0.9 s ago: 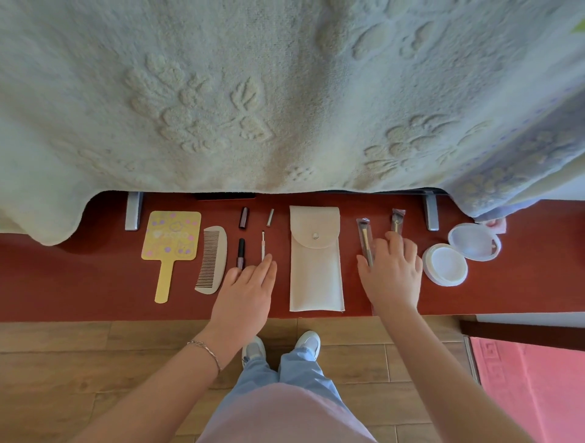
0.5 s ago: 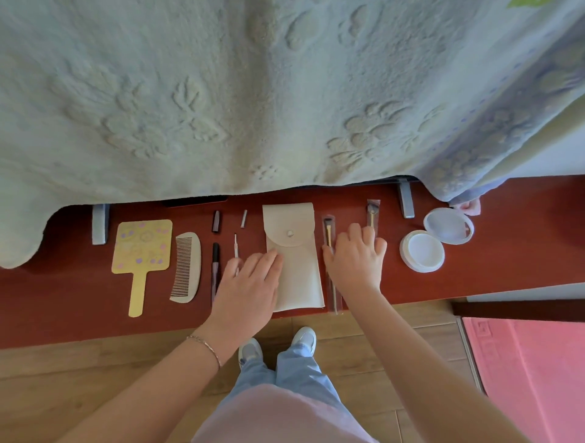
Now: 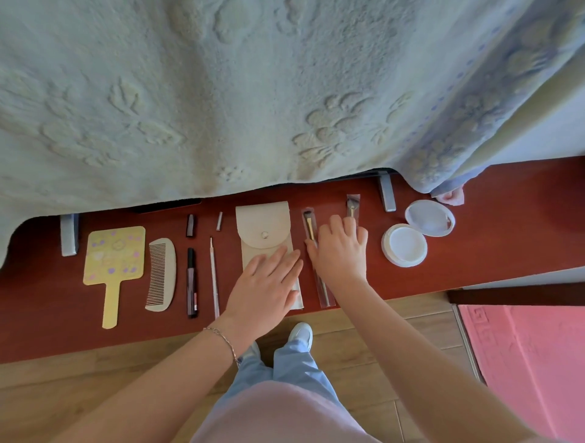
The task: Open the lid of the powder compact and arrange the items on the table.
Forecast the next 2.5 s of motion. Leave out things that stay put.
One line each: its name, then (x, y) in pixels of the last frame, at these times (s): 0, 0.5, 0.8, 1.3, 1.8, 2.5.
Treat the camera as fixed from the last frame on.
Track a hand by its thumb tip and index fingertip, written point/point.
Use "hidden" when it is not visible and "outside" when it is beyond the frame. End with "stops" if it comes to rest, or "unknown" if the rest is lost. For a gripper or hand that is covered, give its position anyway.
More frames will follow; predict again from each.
white powder compact: (417, 233) (417, 233) (417, 233) (417, 233) (416, 233) (385, 222)
wider makeup brush in clear sleeve: (353, 212) (353, 212) (349, 222) (341, 235) (358, 236) (358, 236)
left hand: (294, 288)/(291, 264) (303, 290)/(302, 262) (317, 289)/(312, 268) (317, 292)/(316, 264) (378, 270)/(373, 241) (351, 251)/(349, 230)
right hand: (312, 241)/(326, 239) (337, 230)/(349, 221) (343, 248)/(344, 222) (332, 241)/(340, 217) (391, 254)/(427, 236) (366, 251)/(398, 223)

